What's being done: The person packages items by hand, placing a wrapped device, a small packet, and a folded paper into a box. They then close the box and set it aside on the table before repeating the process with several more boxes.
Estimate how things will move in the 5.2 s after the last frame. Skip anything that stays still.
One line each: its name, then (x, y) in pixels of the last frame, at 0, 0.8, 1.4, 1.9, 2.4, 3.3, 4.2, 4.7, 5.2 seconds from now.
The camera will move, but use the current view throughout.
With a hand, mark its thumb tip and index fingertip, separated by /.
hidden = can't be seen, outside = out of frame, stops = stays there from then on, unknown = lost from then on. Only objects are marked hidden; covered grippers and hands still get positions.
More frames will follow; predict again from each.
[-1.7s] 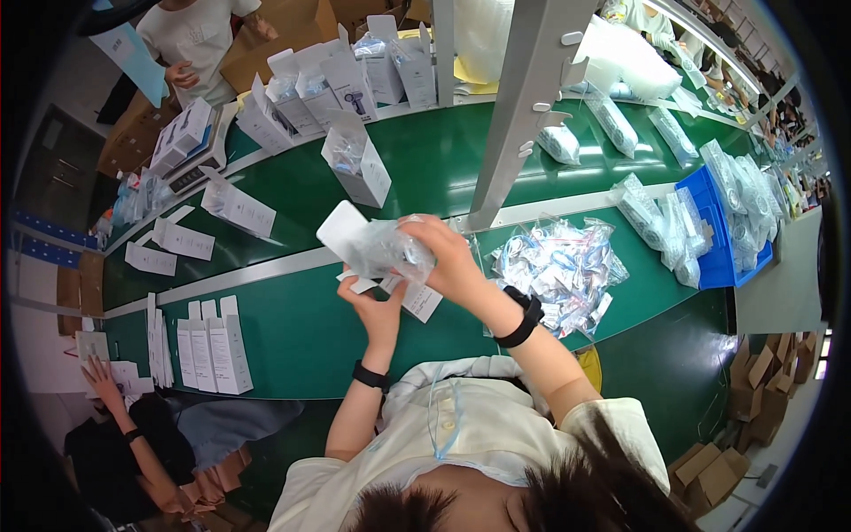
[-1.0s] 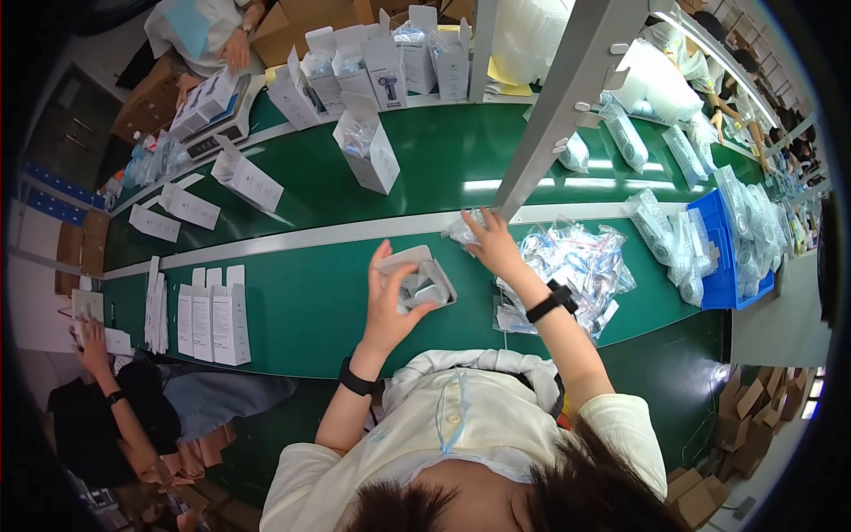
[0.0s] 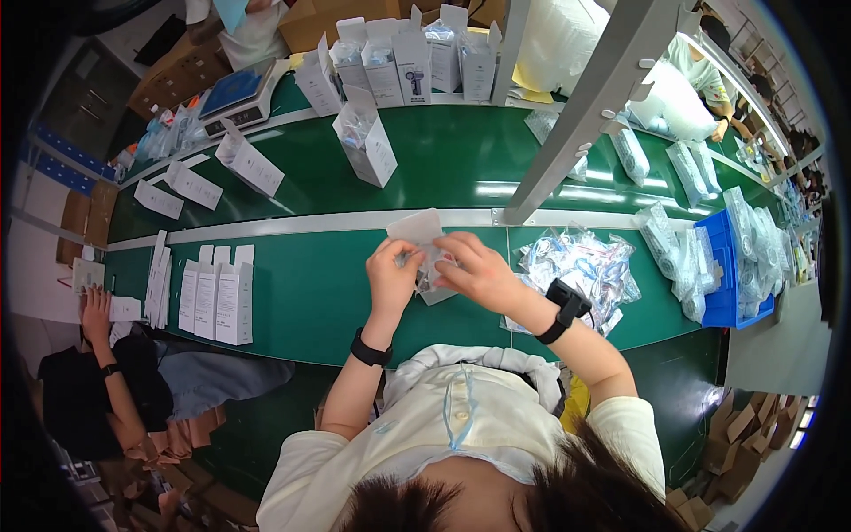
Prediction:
white carton box: (425, 259) (426, 255) (342, 228) (265, 223) (282, 209) (295, 209) stops
white carton box: (235, 299) (235, 299) (235, 299) (235, 299) (292, 311) (283, 314) (400, 220) (410, 225) (443, 245)
white carton box: (207, 298) (207, 298) (207, 298) (207, 298) (270, 311) stops
white carton box: (189, 295) (189, 295) (189, 295) (189, 295) (241, 311) stops
white carton box: hidden hidden hidden (179, 290) (215, 294) (218, 301) stops
bubble-wrapped device: hidden (496, 135) (496, 135) (496, 135) (496, 135) (496, 135) (467, 137) (474, 118) (453, 243)
small plastic accessory packet: (431, 263) (433, 260) (346, 230) (263, 225) (279, 214) (290, 209) stops
left hand: (417, 254)/(412, 249) (427, 250)/(421, 248) (266, 257)/(249, 247) (187, 274)/(169, 271) (234, 280)/(212, 286) (320, 331)/(300, 315) (412, 263)/(384, 215) (426, 262)/(390, 231) (458, 284)/(421, 259)
right hand: (446, 276)/(440, 262) (457, 301)/(453, 289) (358, 271)/(360, 223) (286, 259)/(289, 212) (299, 249)/(309, 207) (351, 267)/(364, 210) (468, 135)/(482, 118) (463, 131)/(527, 87) (454, 271)/(454, 249)

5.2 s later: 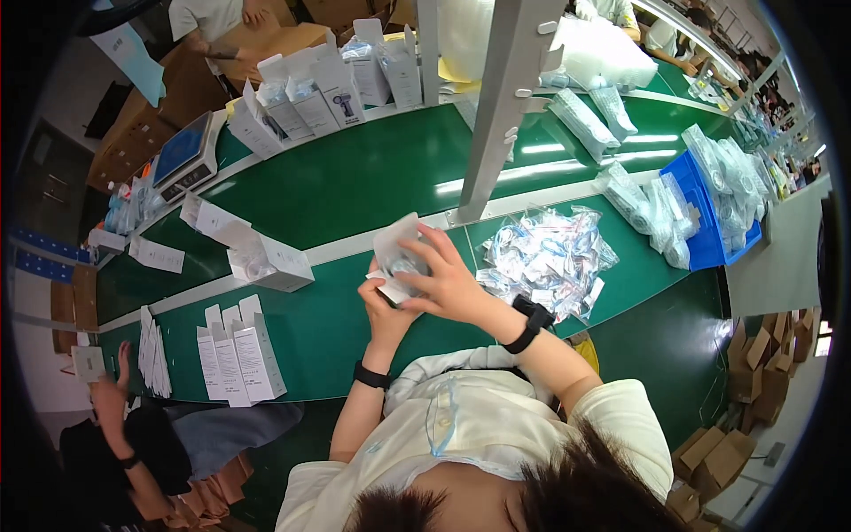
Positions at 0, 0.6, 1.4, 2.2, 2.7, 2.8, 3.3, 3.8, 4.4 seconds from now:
white carton box: (400, 263) (399, 289) (388, 292) (284, 246) stops
white carton box: (261, 356) (261, 356) (261, 356) (279, 350) (312, 368) (311, 364) (384, 267) (393, 264) (377, 274)
bubble-wrapped device: (404, 263) (406, 295) (394, 302) (279, 249) stops
bubble-wrapped device: hidden (455, 127) (455, 127) (455, 127) (434, 133) (425, 150) (453, 190) (412, 220) (385, 278)
small plastic accessory packet: hidden (505, 240) (404, 295) (299, 253) stops
left hand: (428, 296)/(385, 280) (402, 298)/(392, 298) (391, 286)/(382, 287) (300, 368)/(265, 345) (321, 364)/(289, 337) (323, 367)/(291, 337) (397, 301)/(366, 265) (425, 281)/(385, 271) (414, 301)/(370, 299)
right hand: (417, 286)/(410, 266) (508, 234)/(508, 226) (439, 312)/(416, 281) (324, 250)/(316, 206) (429, 145)/(443, 122) (411, 164)/(429, 134) (460, 188)/(455, 166) (403, 242)/(447, 204) (399, 296)/(382, 270)

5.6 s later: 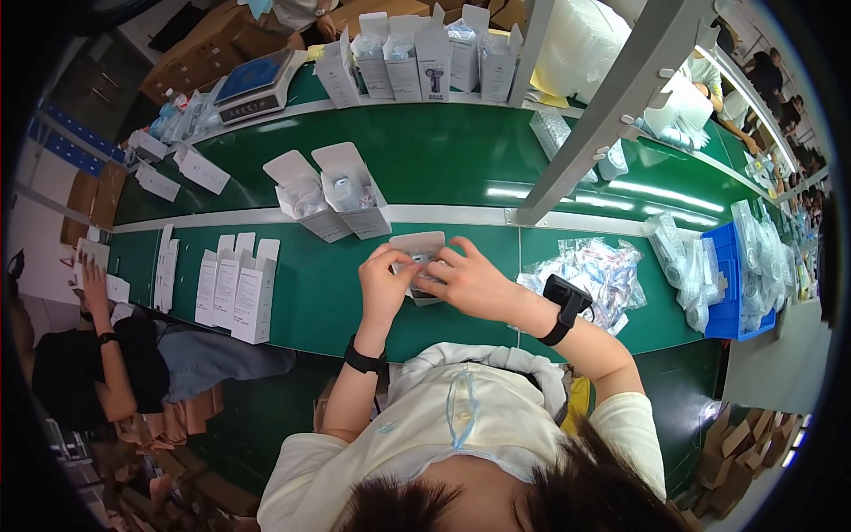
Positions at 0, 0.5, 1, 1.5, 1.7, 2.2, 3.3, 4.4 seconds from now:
white carton box: (422, 269) (420, 260) (428, 220) (410, 210) (420, 205) (411, 201) (414, 209) (414, 209)
white carton box: (253, 298) (253, 298) (253, 298) (253, 298) (253, 298) (253, 298) (327, 330) (429, 294)
bubble-wrapped device: hidden (420, 264) (421, 226) (402, 222) (413, 216) (410, 214) stops
bubble-wrapped device: (610, 157) (610, 157) (610, 157) (610, 157) (564, 103) (502, 111) (457, 237) (450, 258)
bubble-wrapped device: (555, 138) (555, 138) (555, 138) (555, 138) (555, 138) (510, 151) (498, 223) (522, 235)
small plastic accessory packet: (425, 273) (431, 270) (435, 239) (423, 231) (434, 226) (430, 223) stops
left hand: (415, 266)/(407, 262) (416, 259)/(410, 257) (410, 223)/(400, 221) (404, 241)/(393, 219) (412, 241)/(404, 218) (414, 242)/(397, 219) (334, 314)/(306, 283) (464, 305)/(416, 290)
right hand: (442, 295)/(431, 277) (427, 321)/(433, 288) (494, 263)/(492, 244) (586, 151)/(593, 133) (560, 145)/(565, 132) (509, 150)/(524, 134) (472, 258)/(467, 225) (463, 277)/(469, 242)

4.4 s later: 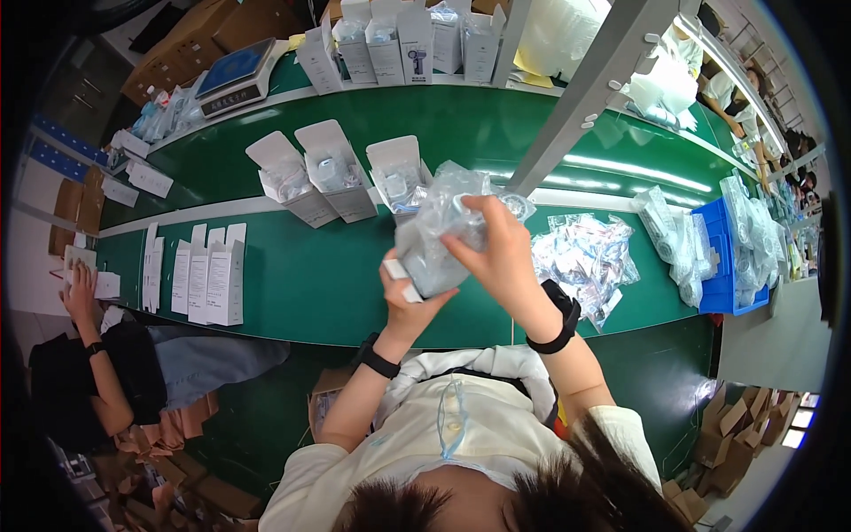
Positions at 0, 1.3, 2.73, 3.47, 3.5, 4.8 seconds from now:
white carton box: (419, 273) (393, 276) (393, 276) (393, 276) (393, 276) (387, 269)
white carton box: (199, 279) (196, 246) (296, 282) (279, 264) (280, 264) (271, 266)
bubble-wrapped device: (440, 229) (402, 274) (402, 274) (402, 274) (402, 274) hidden
bubble-wrapped device: (512, 206) (544, 240) (307, 229) (276, 260) stops
small plastic accessory packet: hidden hidden hidden (595, 249) (596, 246) (390, 280)
left hand: (456, 284)/(406, 270) (215, 284)/(177, 251) (326, 321)/(275, 276) (292, 277)/(244, 268) (291, 278)/(242, 271) (379, 269)/(368, 270)
right hand: (453, 252)/(458, 215) (550, 240)/(551, 205) (296, 251)/(343, 214) (588, 255)/(594, 235) (588, 254)/(592, 235) (410, 302)/(395, 290)

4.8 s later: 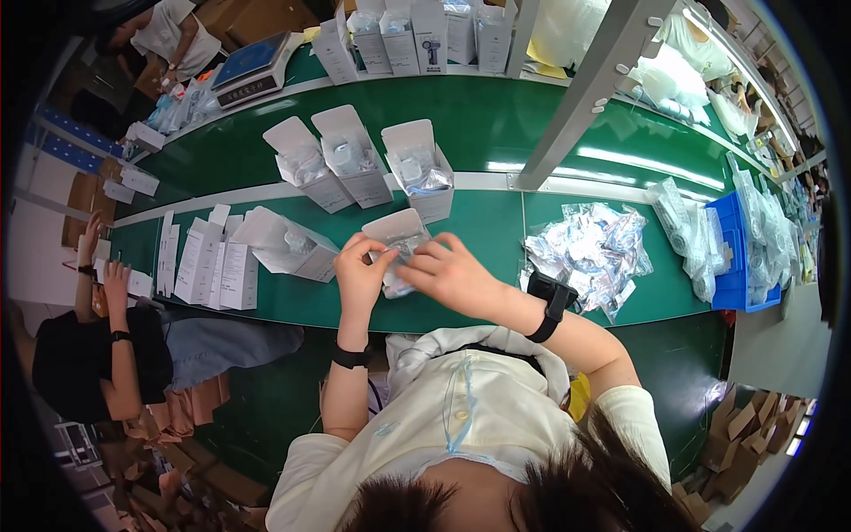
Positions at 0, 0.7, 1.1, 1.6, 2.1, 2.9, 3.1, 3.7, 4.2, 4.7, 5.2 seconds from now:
white carton box: (400, 250) (396, 248) (375, 236) (383, 218) stops
white carton box: (239, 273) (239, 273) (239, 273) (239, 273) (239, 273) (239, 273) (239, 273) (239, 273) (253, 273) (244, 279) (439, 323)
white carton box: (289, 246) (289, 246) (289, 246) (289, 247) (293, 246) (300, 228) (310, 222) (302, 221) (311, 221) stops
white carton box: (218, 271) (218, 271) (218, 271) (218, 271) (218, 271) (218, 271) (218, 271) (218, 271) (213, 275) (210, 313) (397, 399)
white carton box: (201, 262) (201, 262) (201, 262) (201, 262) (201, 262) (201, 262) (201, 262) (214, 258) (224, 255) (193, 255) (354, 322)
white carton box: (186, 263) (186, 263) (186, 263) (186, 263) (186, 263) (186, 263) (186, 263) (186, 263) (195, 259) (172, 275) (288, 330)
bubble-wrapped device: hidden hidden (385, 237) (396, 223) hidden hidden hidden hidden hidden hidden hidden
small plastic accessory packet: (403, 261) (407, 255) (376, 254) (377, 230) stops
small plastic accessory packet: hidden hidden (616, 217) (625, 224) (403, 232) (293, 244) (303, 239) (299, 221) (314, 230) stops
left hand: (393, 251)/(381, 252) (385, 247)/(375, 249) (358, 231)/(351, 225) (294, 264)/(252, 255) (284, 254)/(275, 250) (283, 237)/(278, 239) (292, 222)/(288, 224) (204, 251)/(188, 246) (201, 258)/(211, 261) (200, 315)/(193, 302) (352, 384)/(298, 360)
right hand: (422, 284)/(407, 271) (440, 275)/(432, 255) (593, 210)/(609, 189) (635, 229)/(653, 219) (422, 215)/(413, 194) (297, 289)/(307, 260) (307, 291)/(318, 256) (288, 287)/(285, 243) (228, 276)/(262, 250) (230, 343)/(256, 271) (427, 427)/(452, 336)

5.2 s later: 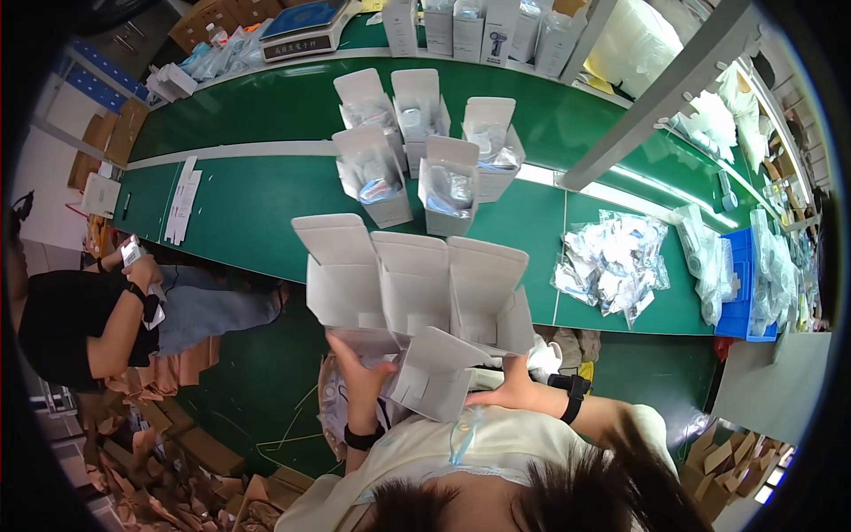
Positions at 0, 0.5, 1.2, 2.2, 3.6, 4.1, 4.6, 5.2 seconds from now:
white carton box: (489, 301) (507, 294) (524, 275) (542, 176) (555, 175) stops
white carton box: (433, 372) (442, 333) (424, 299) (470, 319) (546, 254) (509, 263) (524, 259) (541, 269)
white carton box: (414, 283) (445, 266) (449, 234) (449, 254) stops
white carton box: (343, 279) (367, 276) (368, 261) (375, 256) stops
bubble-wrapped device: hidden hidden (696, 242) (696, 242) (629, 250) (517, 272) (530, 267) hidden
small plastic accessory packet: hidden hidden hidden hidden hidden (660, 239) (635, 265) (549, 277)
left hand: (389, 351)/(330, 319) (399, 310)/(353, 287) (394, 304)/(353, 284) (480, 318)/(476, 299) (551, 295)/(553, 258) (524, 298)/(500, 265) (528, 271)/(522, 265) (529, 275)/(527, 271)
right hand: (462, 405)/(504, 314) (481, 340)/(519, 282) (513, 298)/(546, 256) (534, 216)/(568, 177) (668, 246)/(680, 243) (647, 244)/(663, 229) (641, 264)/(655, 253) (558, 299)/(564, 272)

